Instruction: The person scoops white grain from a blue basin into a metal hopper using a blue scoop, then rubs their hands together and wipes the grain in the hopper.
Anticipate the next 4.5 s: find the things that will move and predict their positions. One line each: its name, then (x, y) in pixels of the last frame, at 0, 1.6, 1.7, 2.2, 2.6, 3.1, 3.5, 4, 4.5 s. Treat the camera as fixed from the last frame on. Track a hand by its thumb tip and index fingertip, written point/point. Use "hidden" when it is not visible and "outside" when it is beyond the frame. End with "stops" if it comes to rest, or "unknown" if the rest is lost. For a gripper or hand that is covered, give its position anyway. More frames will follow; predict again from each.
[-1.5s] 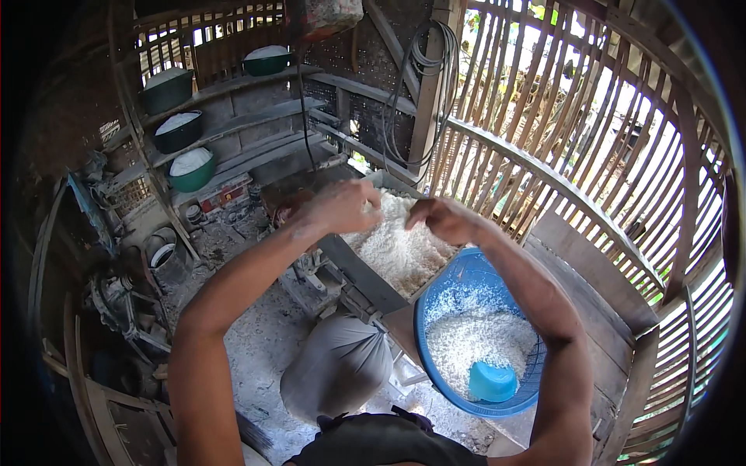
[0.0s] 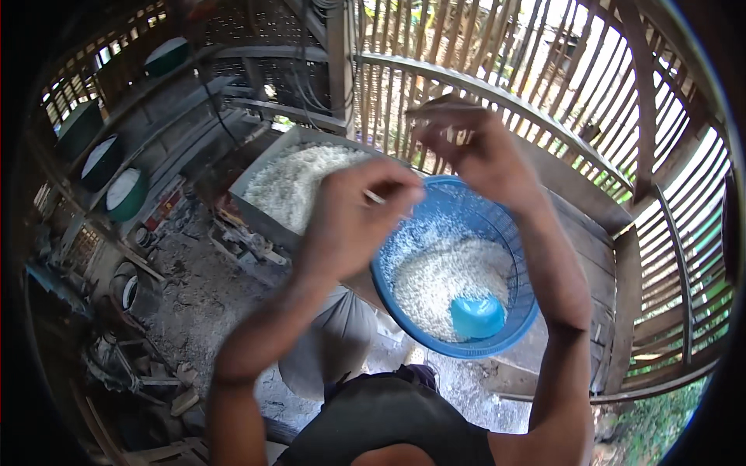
left hand: (406, 192)/(408, 188) (467, 223)/(458, 215) (454, 231)/(445, 219) (506, 251)/(498, 233) (480, 218)/(479, 201) (489, 229)/(487, 216) (506, 263)/(479, 238) (505, 303)/(504, 295) (450, 328)/(441, 323)
right hand: (418, 137)/(412, 120) (484, 254)/(466, 236) (495, 231)/(474, 219) (507, 209)/(499, 226) (502, 233)/(484, 219) (520, 252)/(510, 218) (634, 243)/(606, 192) (523, 264)/(519, 246) (513, 289)/(515, 270)

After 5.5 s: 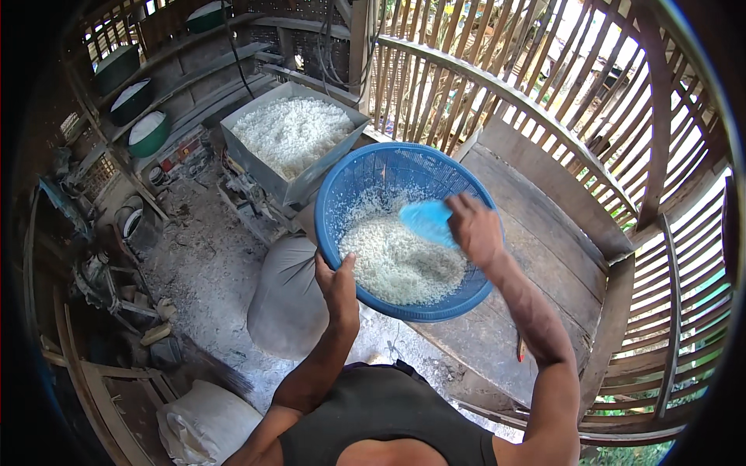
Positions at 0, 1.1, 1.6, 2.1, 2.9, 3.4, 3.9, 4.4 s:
small light blue scoop: (429, 221) (426, 198) (329, 59) (340, 60) (406, 264) (422, 229) (368, 90) (283, 61)
left hand: (351, 257)/(336, 242) (360, 183)/(343, 153) (276, 118)/(267, 108) (316, 131)/(313, 131) (377, 237)/(377, 229) (351, 204)/(353, 193) (287, 92)/(282, 84) (277, 102)/(275, 97)
right hand: (453, 221)/(451, 211) (457, 200)/(455, 201) (370, 56)/(369, 40) (388, 62)/(384, 41) (428, 256)/(426, 260) (451, 228)/(446, 225) (412, 92)/(407, 88) (323, 50)/(317, 34)

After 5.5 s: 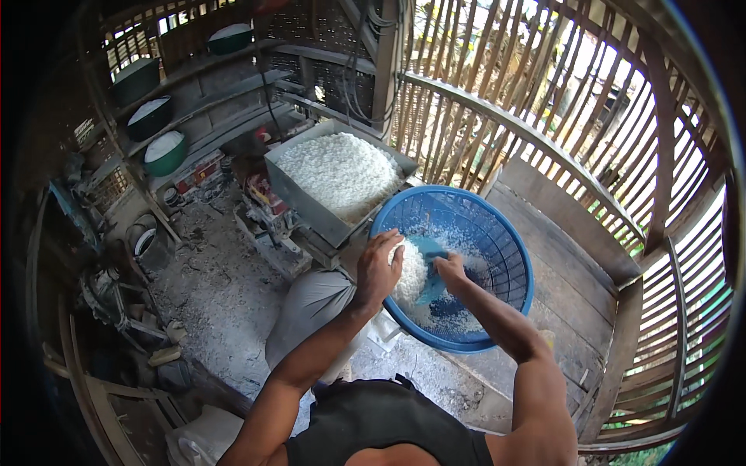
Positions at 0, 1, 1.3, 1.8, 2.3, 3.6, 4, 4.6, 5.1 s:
large blue perforated basin: (451, 268) (451, 268) (451, 268) (451, 268) (450, 268) (497, 291) (515, 290) (504, 278) (462, 275)
small light blue scoop: (421, 268) (414, 130) (374, 100) (372, 95) (468, 274) (525, 322) (496, 335) (487, 264) (475, 171)
left hand: (401, 250)/(401, 239) (340, 107)/(336, 100) (317, 117)/(315, 109) (325, 123)/(327, 117) (383, 292)/(369, 269) (428, 315)/(432, 298) (454, 318)/(460, 285) (442, 305)/(445, 269) (417, 291)/(407, 272)
right hand: (438, 261)/(434, 258) (440, 123)/(437, 120) (399, 89)/(399, 74) (401, 83)/(403, 67) (501, 284)/(496, 263) (538, 336)/(545, 318) (502, 354)/(503, 341) (491, 286)/(485, 278) (497, 194)/(493, 185)

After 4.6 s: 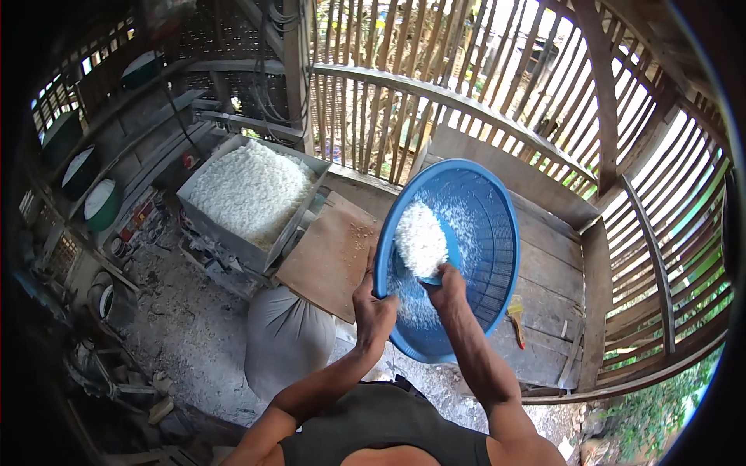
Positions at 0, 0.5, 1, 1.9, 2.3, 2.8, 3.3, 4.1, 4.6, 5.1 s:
large blue perforated basin: (448, 260) (402, 265) (402, 262) (413, 267) (421, 267) (440, 211) (440, 154) (451, 154) (456, 157) (436, 41)
small light blue scoop: (429, 245) (394, 155) (263, 94) (433, 278) (543, 267) (532, 300) stops
left hand: (390, 300)/(384, 262) (362, 291)/(348, 273) (341, 307)/(306, 284) (355, 298)/(333, 269) (359, 305)/(339, 270) (375, 238)/(348, 188) (319, 195)/(341, 186) (333, 179)/(356, 168) (334, 182)/(357, 175) (269, 151)/(255, 133)
right hand: (440, 264)/(433, 257) (422, 172)/(417, 163) (298, 81)/(290, 53) (467, 293)/(451, 270) (547, 287)/(552, 274) (512, 263)/(501, 253) (504, 229)/(508, 218) (490, 239)/(496, 223) (490, 243)/(499, 225) (508, 131)/(515, 113)

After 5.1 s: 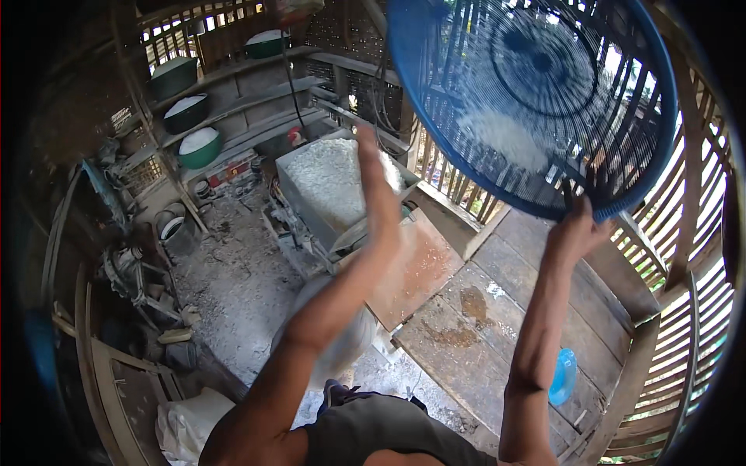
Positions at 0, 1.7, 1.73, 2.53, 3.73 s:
large blue perforated basin: (534, 87) (257, 110) (236, 125) hidden hidden
left hand: (366, 151)/(359, 132) (146, 178)/(148, 158) (140, 207)/(138, 187) unknown
right hand: (585, 191)/(595, 174) (400, 174)/(396, 147) (385, 187)/(381, 161) (259, 385)/(264, 375) (286, 413)/(302, 404)

